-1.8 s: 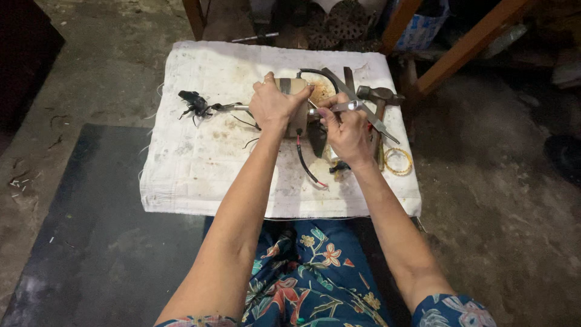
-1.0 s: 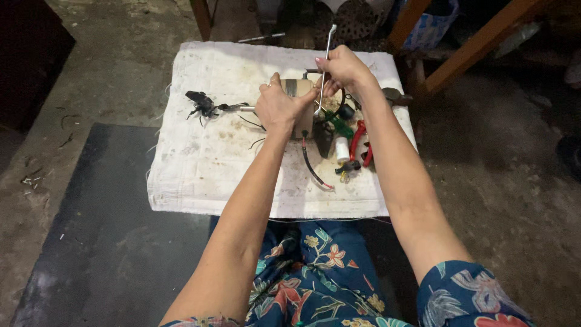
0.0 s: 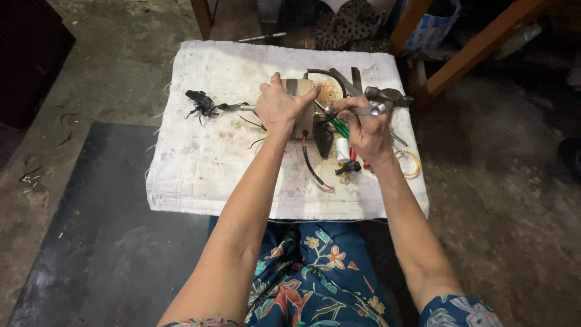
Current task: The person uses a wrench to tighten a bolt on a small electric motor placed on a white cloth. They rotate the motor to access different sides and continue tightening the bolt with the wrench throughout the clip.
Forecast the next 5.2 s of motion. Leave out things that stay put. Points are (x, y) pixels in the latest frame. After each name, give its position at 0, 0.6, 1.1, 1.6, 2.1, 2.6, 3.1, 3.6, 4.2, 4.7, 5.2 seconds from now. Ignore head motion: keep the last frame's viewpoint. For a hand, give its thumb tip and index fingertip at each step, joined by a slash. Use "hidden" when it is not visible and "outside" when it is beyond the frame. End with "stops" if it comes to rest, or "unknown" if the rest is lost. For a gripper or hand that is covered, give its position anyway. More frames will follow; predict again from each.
silver ring wrench: (354, 110) (346, 120) (330, 140) (336, 135) (326, 70) (329, 68) (352, 92) (346, 119) (336, 145) (332, 65) (327, 69)
right hand: (341, 108)/(340, 106) (331, 118)/(336, 115) (328, 138)/(323, 132) (327, 131)/(330, 121) (318, 60)/(320, 73) (324, 53)/(324, 70) (349, 89)/(345, 93) (336, 116)/(338, 114) (324, 142)/(330, 136) (328, 60)/(331, 63) (324, 51)/(323, 69)

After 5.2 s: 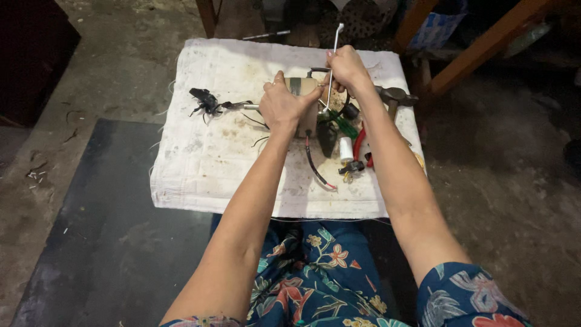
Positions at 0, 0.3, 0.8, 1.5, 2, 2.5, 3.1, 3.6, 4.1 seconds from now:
silver ring wrench: (331, 68) (354, 68) (354, 115) (341, 138) (335, 134) (329, 64) (329, 70) (354, 94) (348, 128)
right hand: (328, 51)/(327, 68) (353, 55)/(348, 70) (347, 114)/(344, 108) (329, 130)/(331, 126) (326, 128)/(330, 122) (324, 52)/(327, 67) (328, 52)/(326, 71) (351, 87)/(346, 91) (338, 125)/(340, 121)

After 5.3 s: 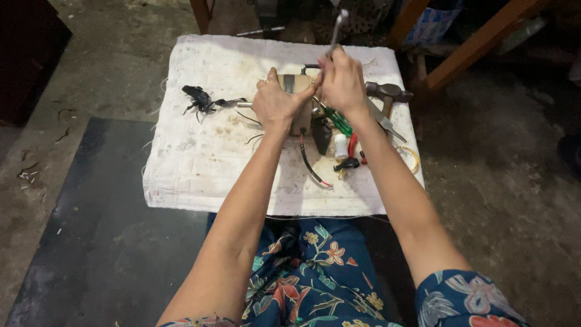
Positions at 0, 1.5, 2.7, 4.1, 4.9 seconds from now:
silver ring wrench: (330, 59) (348, 113) (328, 119) (325, 61) (342, 126)
right hand: (327, 59)/(326, 62) (338, 110)/(337, 107) (322, 115)/(320, 107) (320, 50)/(318, 66) (332, 124)/(333, 119)

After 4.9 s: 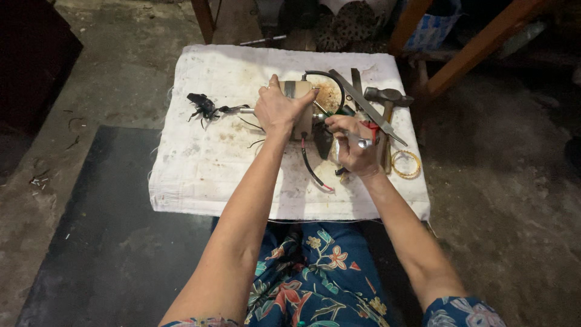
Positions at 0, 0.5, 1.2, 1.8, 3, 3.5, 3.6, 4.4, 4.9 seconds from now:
silver ring wrench: (345, 132) (341, 134) (333, 126) (332, 97) (325, 66) (356, 61) (358, 70) (333, 142) (340, 141)
right hand: (334, 130)/(335, 125) (331, 131)/(333, 126) (326, 125)/(325, 121) (329, 99)/(325, 90) (318, 59)/(321, 77) (356, 54)/(349, 68) (355, 67)/(347, 80) (325, 133)/(325, 129) (333, 137)/(330, 133)

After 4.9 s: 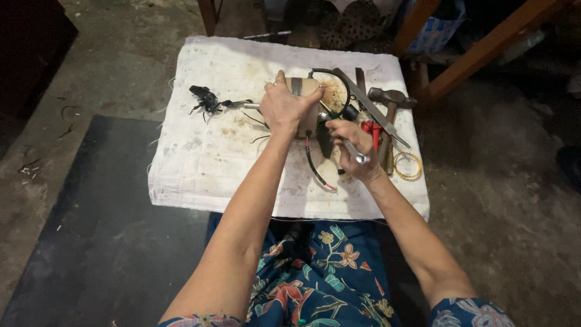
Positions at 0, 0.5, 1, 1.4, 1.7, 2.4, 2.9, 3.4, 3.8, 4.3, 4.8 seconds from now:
silver ring wrench: (345, 141) (343, 129) (344, 103) (344, 78) (341, 66) (334, 63) (336, 63) (357, 88) (359, 106) (351, 113) (342, 138)
right hand: (338, 136)/(336, 132) (335, 126)/(333, 118) (336, 102)/(333, 102) (337, 79)/(335, 79) (338, 68)/(335, 70) (326, 59)/(330, 76) (331, 55)/(331, 71) (353, 86)/(346, 94) (351, 103)/(348, 105) (341, 111)/(339, 112) (330, 135)/(333, 132)

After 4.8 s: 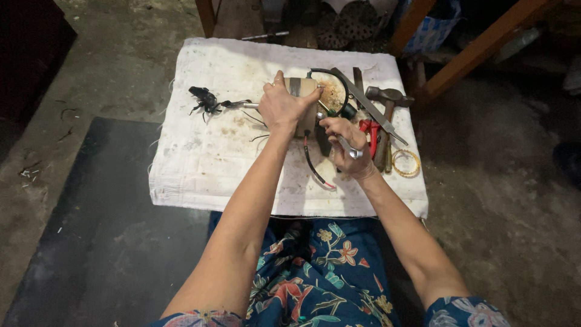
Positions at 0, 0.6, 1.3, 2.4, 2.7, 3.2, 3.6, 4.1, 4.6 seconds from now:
silver ring wrench: (340, 137) (341, 107) (337, 67) (336, 66) (348, 71) (366, 85) (363, 106) (356, 110) (353, 125)
left hand: (321, 92)/(278, 71) (322, 92)/(278, 73) (327, 94)/(278, 74) (325, 94)/(277, 76) (320, 100)/(278, 75) (321, 129)/(280, 89) (323, 130)/(281, 88) (322, 130)/(282, 86) (321, 132)/(264, 89)
right hand: (328, 134)/(331, 131) (336, 109)/(330, 104) (334, 68)/(331, 74) (330, 62)/(330, 78) (344, 66)/(340, 81) (360, 85)/(352, 90) (353, 104)/(347, 108) (348, 108)/(343, 111) (342, 122)/(342, 121)

